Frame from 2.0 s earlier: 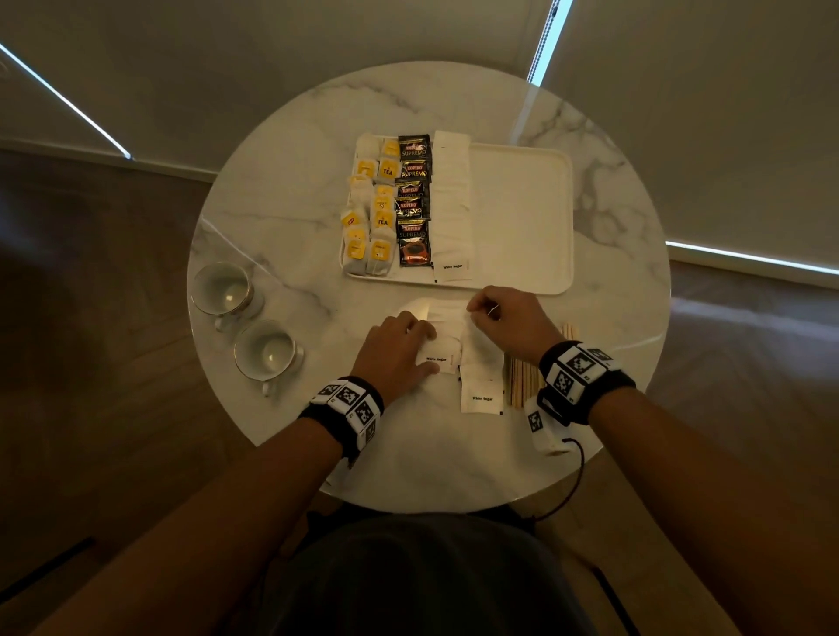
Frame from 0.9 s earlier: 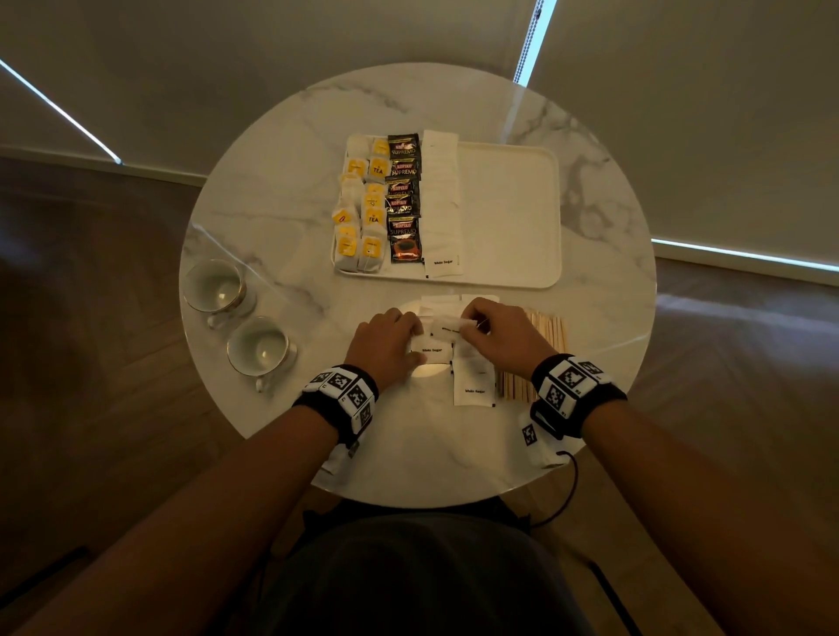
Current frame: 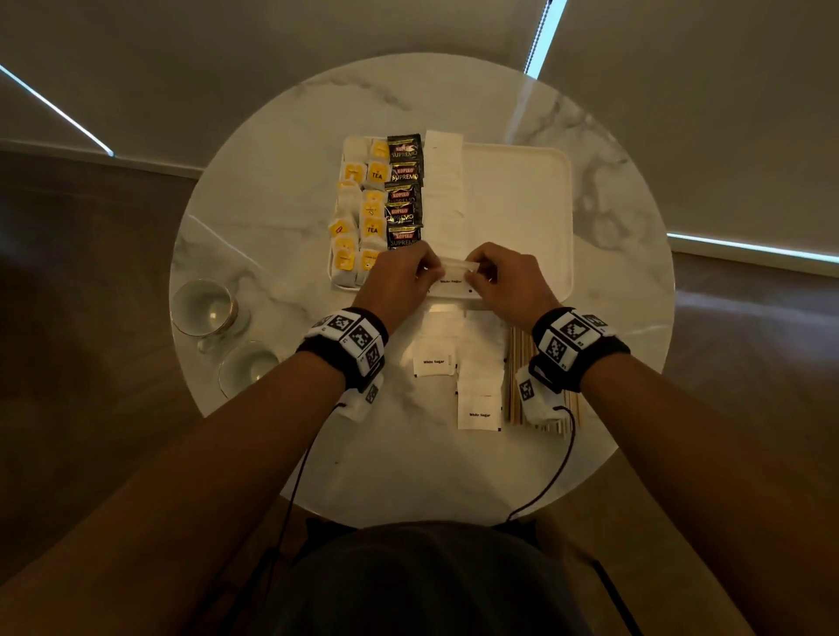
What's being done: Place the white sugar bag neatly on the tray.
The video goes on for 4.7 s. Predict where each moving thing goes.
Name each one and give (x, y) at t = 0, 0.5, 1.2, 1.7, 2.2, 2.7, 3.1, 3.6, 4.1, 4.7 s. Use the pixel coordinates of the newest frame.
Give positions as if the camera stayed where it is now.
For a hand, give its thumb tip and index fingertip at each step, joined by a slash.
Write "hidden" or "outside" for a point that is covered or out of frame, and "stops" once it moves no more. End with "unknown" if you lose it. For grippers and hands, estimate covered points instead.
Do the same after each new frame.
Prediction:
white sugar packet: (480, 413) (480, 413) (480, 413) (480, 413) (472, 404) (505, 380) (493, 367) (464, 361) (466, 282) (488, 162)
left hand: (440, 268)/(435, 268) (437, 273)/(435, 257) (462, 364)/(464, 356) (477, 429)/(469, 390) (474, 416)/(469, 387) (471, 398)/(464, 382) (466, 393)/(466, 395) (455, 355)/(453, 356) (454, 271)/(447, 269) (477, 168)/(475, 158)
right hand: (471, 272)/(468, 268) (463, 280)/(470, 259) (492, 314)/(485, 310) (505, 379)/(497, 374) (493, 404)/(491, 404) (526, 373)/(533, 381) (517, 365)/(519, 365) (483, 359)/(487, 358) (480, 279)/(484, 265) (502, 153)/(503, 146)

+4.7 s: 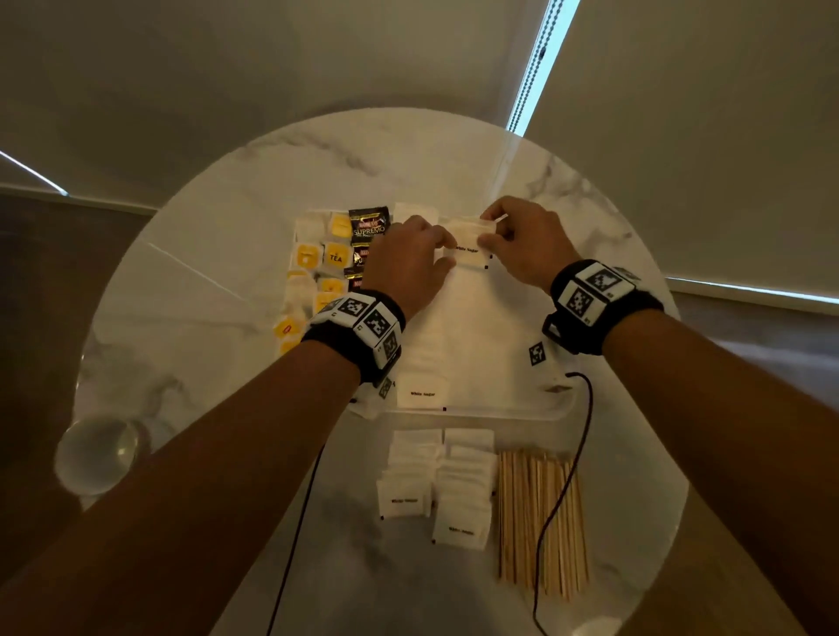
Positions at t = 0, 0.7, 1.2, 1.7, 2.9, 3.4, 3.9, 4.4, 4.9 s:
white sugar packet: (467, 245) (460, 235) (459, 220) stops
white sugar packet: (461, 527) (461, 527) (461, 527) (461, 527) (493, 504) (477, 488) (467, 406) (466, 264) (462, 253)
left hand: (453, 254)/(452, 240) (451, 246)/(449, 232) (423, 389)/(423, 375) (440, 560)/(451, 515) (457, 523)/(450, 499) (462, 499)/(460, 492) (452, 395)/(449, 395) (453, 274)/(451, 263) (442, 264)/(454, 249)
right hand: (484, 236)/(485, 227) (490, 217)/(484, 207) (493, 305)/(490, 311) (489, 510)/(483, 512) (513, 514)/(515, 514) (501, 491)/(492, 490) (488, 401)/(488, 393) (485, 259)/(483, 249) (478, 247)/(484, 230)

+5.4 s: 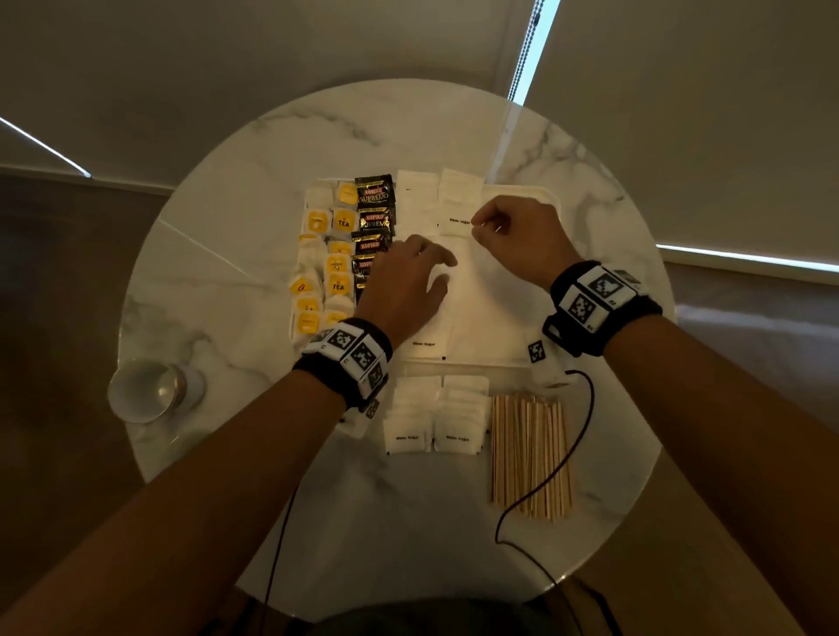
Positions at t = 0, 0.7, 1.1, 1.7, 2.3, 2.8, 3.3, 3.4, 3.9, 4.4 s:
white sugar packet: (458, 437) (458, 437) (462, 444) (469, 424) (483, 405) (467, 391) (472, 274) (473, 256) (468, 238) (461, 232)
left hand: (444, 278)/(449, 262) (457, 459)/(457, 423) (449, 436)/(438, 423) (453, 441)/(449, 413) (458, 427)/(455, 417) (458, 395)/(453, 389) (458, 269)/(452, 254) (458, 258)/(452, 244) (456, 244)/(458, 232) (454, 278)/(457, 263)
right hand: (479, 228)/(477, 225) (493, 419)/(484, 416) (491, 438)/(482, 435) (485, 431)/(484, 431) (503, 407)/(497, 408) (485, 398)/(473, 383) (490, 268)/(490, 259) (490, 251)/(489, 242) (480, 240)/(484, 214) (485, 239)/(481, 233)

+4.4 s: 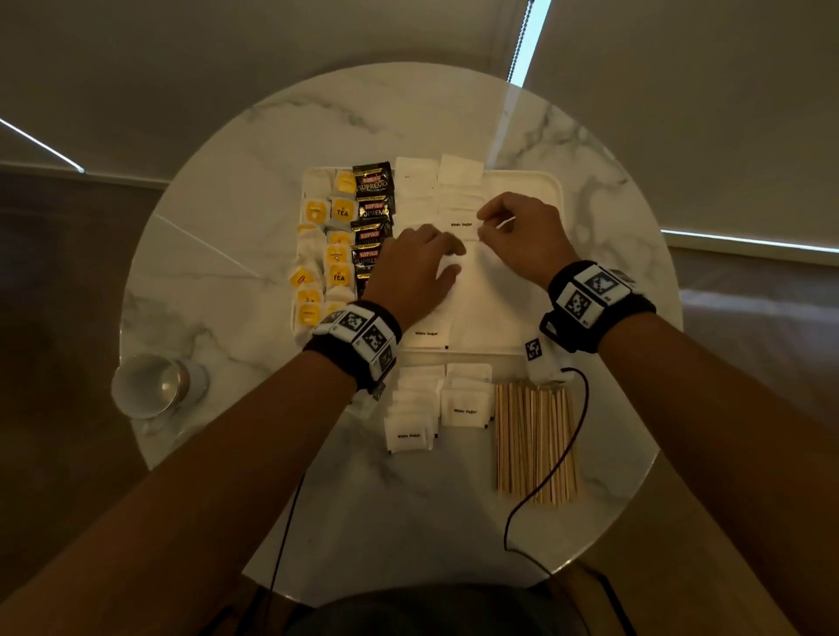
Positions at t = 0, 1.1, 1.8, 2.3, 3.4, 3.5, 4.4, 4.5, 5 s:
white sugar packet: (408, 434) (407, 438) (446, 418) (433, 410) (474, 249) (472, 244) (463, 244) stops
left hand: (456, 266)/(458, 251) (407, 451)/(395, 437) (402, 421)/(398, 409) (408, 418)/(410, 414) (457, 263)/(455, 252) (462, 257)/(462, 245) (452, 294)/(454, 278) (445, 327)/(447, 312) (422, 430)/(417, 396)
right hand: (486, 226)/(482, 220) (434, 448)/(421, 434) (462, 419)/(463, 423) (454, 406)/(448, 404) (490, 240)/(492, 234) (484, 237)/(486, 227) (484, 253)/(485, 243) (482, 273)/(480, 266) (456, 395)/(444, 393)

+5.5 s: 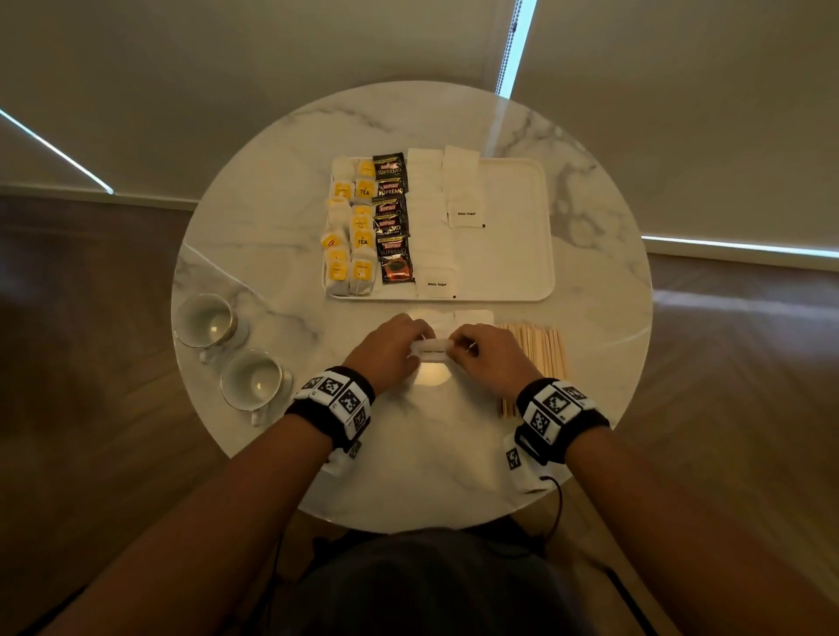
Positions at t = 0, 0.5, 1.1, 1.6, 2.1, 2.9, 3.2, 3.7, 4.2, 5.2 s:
white sugar packet: (431, 348) (465, 322) (457, 314) (450, 311) (443, 299) (470, 231) stops
white sugar packet: hidden hidden hidden hidden (433, 337) (433, 337) (433, 337) (433, 337) (434, 339) (463, 312)
left hand: (417, 359)/(429, 342) (434, 341)/(425, 326) (418, 327)/(421, 319) (423, 330)/(424, 325) (431, 280)/(429, 269) (463, 229)/(464, 215) (460, 229)/(461, 217) (443, 285)/(442, 275) (430, 347)/(421, 325) (435, 334)/(423, 313)
right hand: (452, 346)/(450, 347) (483, 320)/(484, 324) (476, 316)/(476, 319) (470, 312)/(470, 315) (460, 293)/(461, 292) (482, 224)/(485, 208) (484, 229)/(482, 220) (480, 246)/(474, 244) (468, 316)/(460, 314) (478, 301)/(475, 305)

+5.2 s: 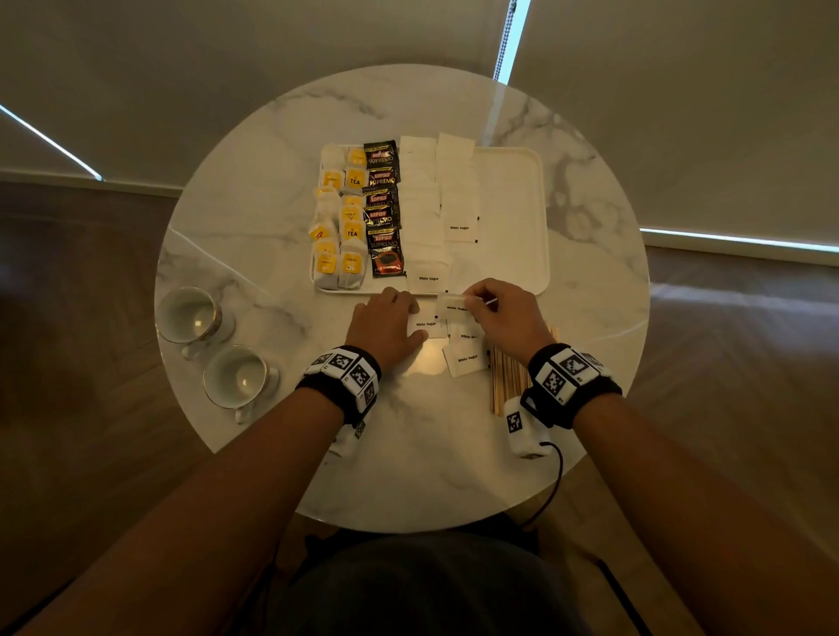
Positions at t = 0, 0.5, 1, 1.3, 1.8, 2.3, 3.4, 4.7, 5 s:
white sugar packet: (455, 308) (459, 298) (451, 285) (456, 269) (471, 236) (465, 237) stops
white sugar packet: (465, 358) (465, 358) (465, 358) (465, 358) (465, 358) (465, 358) (462, 350) (480, 295) (472, 286)
left hand: (426, 330)/(414, 308) (419, 326)/(416, 314) (434, 285)/(439, 280) (445, 259)/(446, 258) (461, 230)/(457, 223) (457, 240)/(455, 233) (456, 355)/(447, 344) (461, 304)/(462, 302) (466, 285)/(464, 281)
right hand: (470, 297)/(467, 301) (476, 283)/(472, 287) (473, 273)/(465, 274) (476, 260)/(471, 250) (488, 229)/(484, 223) (476, 229)/(485, 218) (490, 325)/(477, 321) (497, 284)/(493, 288) (495, 275)/(485, 276)

